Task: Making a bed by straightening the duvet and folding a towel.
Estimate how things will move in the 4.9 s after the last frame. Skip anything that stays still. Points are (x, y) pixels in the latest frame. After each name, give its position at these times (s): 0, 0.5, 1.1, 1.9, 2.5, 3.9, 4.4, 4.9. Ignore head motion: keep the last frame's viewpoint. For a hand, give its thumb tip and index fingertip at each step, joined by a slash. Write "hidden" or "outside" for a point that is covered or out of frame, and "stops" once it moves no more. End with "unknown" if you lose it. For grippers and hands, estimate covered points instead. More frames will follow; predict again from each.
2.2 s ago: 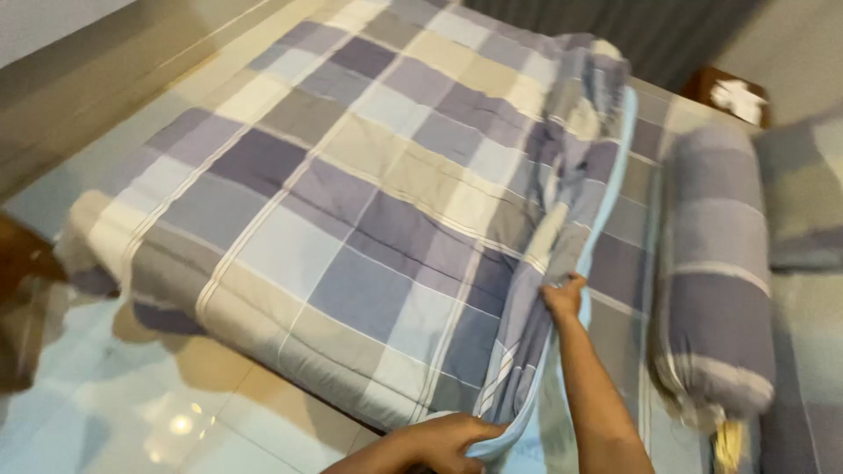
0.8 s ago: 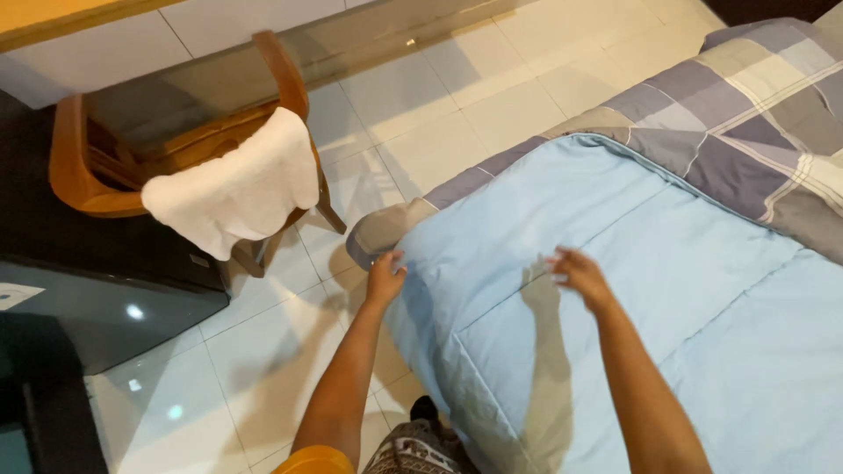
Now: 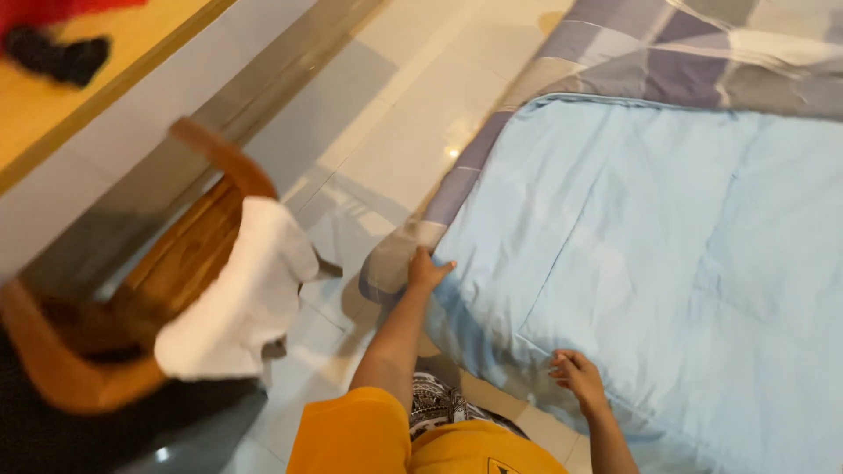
plaid duvet with light blue underside: (685, 171) (648, 257) (626, 268) (659, 240) (700, 191) (653, 176) (673, 279) (673, 279)
left hand: (454, 263)/(431, 249) (424, 240)/(418, 238) (411, 307)/(411, 297) (400, 316)/(397, 298) (450, 256)/(449, 226) (472, 224)/(494, 172) (465, 225)/(500, 202) (463, 114)/(472, 120)
right hand: (559, 356)/(553, 353) (523, 406)/(521, 403) (486, 426)/(485, 426) (498, 306)/(507, 294) (495, 270)/(547, 264) (464, 260)/(517, 256) (487, 280)/(542, 285) (536, 176)/(541, 203)

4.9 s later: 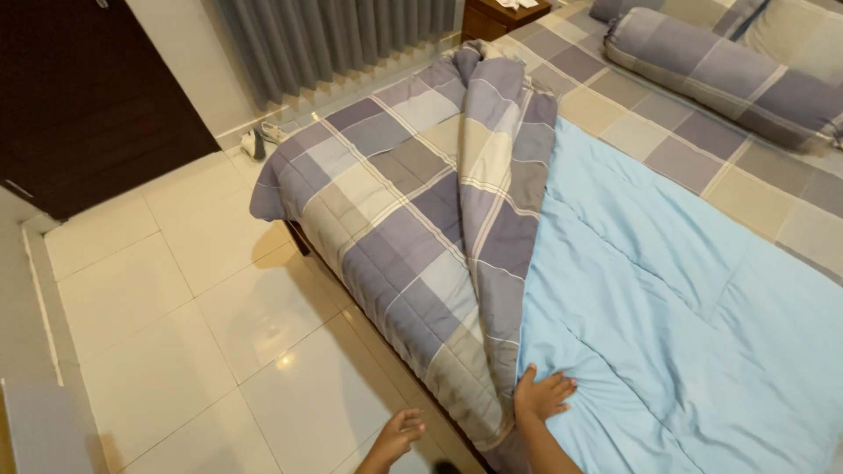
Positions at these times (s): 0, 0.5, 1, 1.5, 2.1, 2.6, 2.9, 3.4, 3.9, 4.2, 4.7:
plaid duvet with light blue underside: (540, 250) (522, 214) (517, 210) (511, 215) (505, 235) (492, 188) (492, 181) (498, 195) (480, 220) (491, 223) (498, 258)
left hand: (425, 428)/(420, 412) (371, 331)/(370, 328) (335, 246)/(337, 248) (308, 191)/(313, 192) (289, 175)/(293, 177) (254, 113)/(271, 126) (289, 98)/(294, 114) (305, 123)/(308, 111) (258, 48)/(281, 60) (267, 93)/(277, 105) (302, 152)/(308, 161)
right hand: (534, 365)/(569, 373) (517, 250)/(539, 257) (447, 179)/(455, 174) (353, 234)/(353, 230) (436, 166)/(443, 179) (276, 140)/(283, 133) (280, 147)/(291, 141) (265, 127)/(279, 111) (277, 160)/(282, 157) (289, 197)/(295, 198) (345, 229)/(346, 233)

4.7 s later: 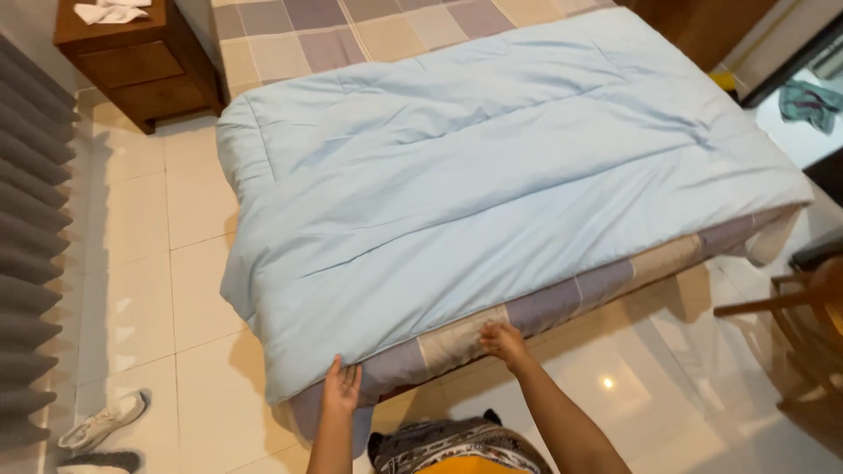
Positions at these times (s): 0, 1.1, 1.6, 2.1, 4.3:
plaid duvet with light blue underside: (487, 198) (503, 193) (516, 174) (547, 163) (477, 166)
left hand: (337, 355)/(341, 353) (475, 315)/(470, 329) (578, 292)/(570, 307) (609, 277)/(593, 283) (459, 311)/(447, 318)
right hand: (489, 323)/(485, 325) (624, 285)/(614, 287) (695, 289)/(685, 291) (744, 236)/(724, 243) unknown

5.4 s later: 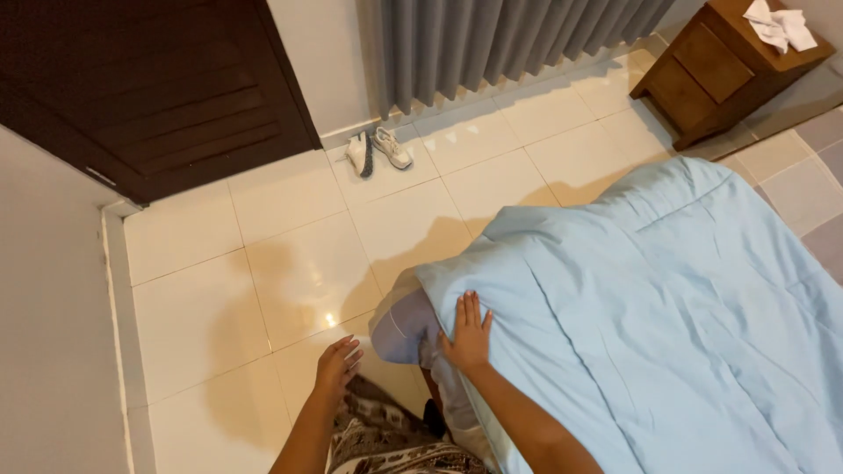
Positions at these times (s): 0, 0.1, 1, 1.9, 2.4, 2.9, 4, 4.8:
plaid duvet with light blue underside: (659, 342) (659, 342) (659, 342) (659, 342) (659, 342) (659, 342) (759, 337) (742, 359)
left hand: (350, 344)/(351, 339) (344, 335)/(345, 330) (376, 232)/(382, 231) (494, 177)/(497, 183) (563, 167)/(565, 172) (610, 181)/(608, 188) (672, 162)/(661, 178) (673, 144)/(659, 159)
right hand: (441, 333)/(464, 297) (441, 322)/(458, 288) (472, 280)/(502, 267) (553, 235)/(612, 249) (546, 249)/(607, 281) (541, 231)/(593, 271) (561, 182)/(551, 197) (544, 233)/(524, 241)

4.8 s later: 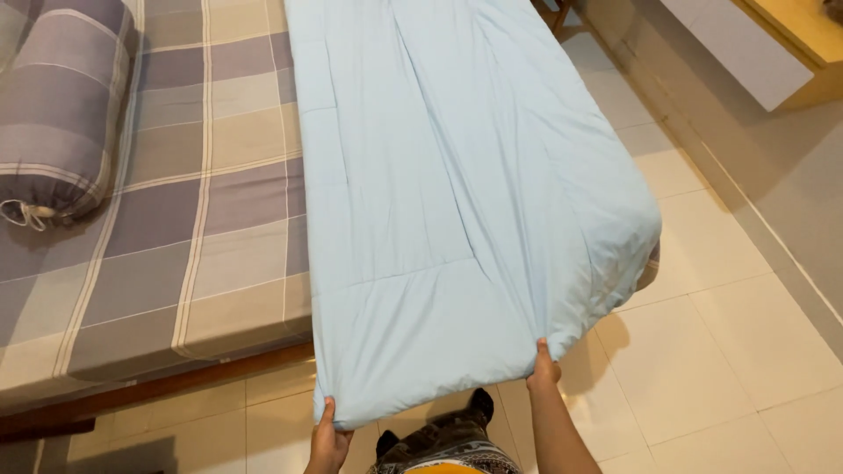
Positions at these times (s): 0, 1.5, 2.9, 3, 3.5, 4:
plaid duvet with light blue underside: (454, 171) (429, 166) (429, 166) (429, 166) (553, 117) (508, 107)
left hand: (328, 397)/(338, 394) (493, 274)/(472, 248) (650, 238)/(622, 222) (657, 235)/(631, 220) (644, 202)/(625, 199) (600, 174)/(590, 165)
right hand: (542, 334)/(543, 346) (641, 316)/(635, 317) (700, 243)/(695, 248) (711, 240)/(705, 245) (694, 205)/(690, 210) (621, 146)/(620, 153)

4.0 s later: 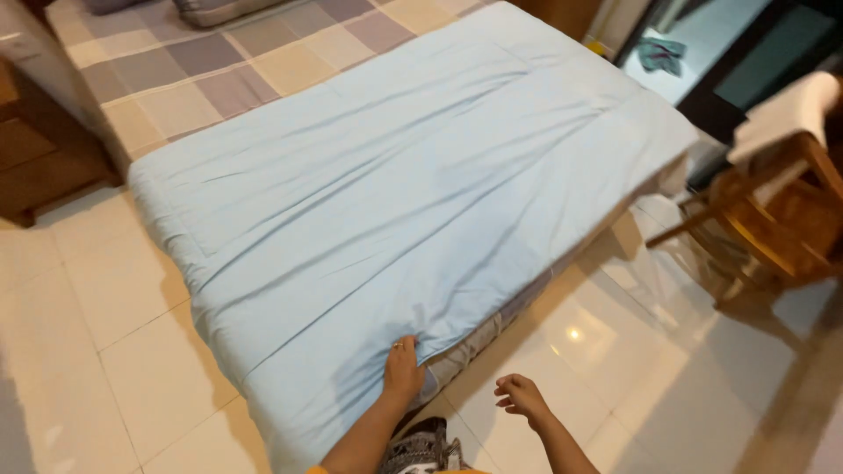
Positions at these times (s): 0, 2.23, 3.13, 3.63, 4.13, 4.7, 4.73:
plaid duvet with light blue underside: (395, 211) (403, 206) (454, 182) (480, 116) (455, 61) (437, 94) (437, 94)
right hand: (502, 380)/(498, 385) (601, 208)/(605, 220) (673, 100)/(662, 104) (628, 26)/(626, 23) outside (486, 18)/(486, 9) (486, 21)/(486, 11)

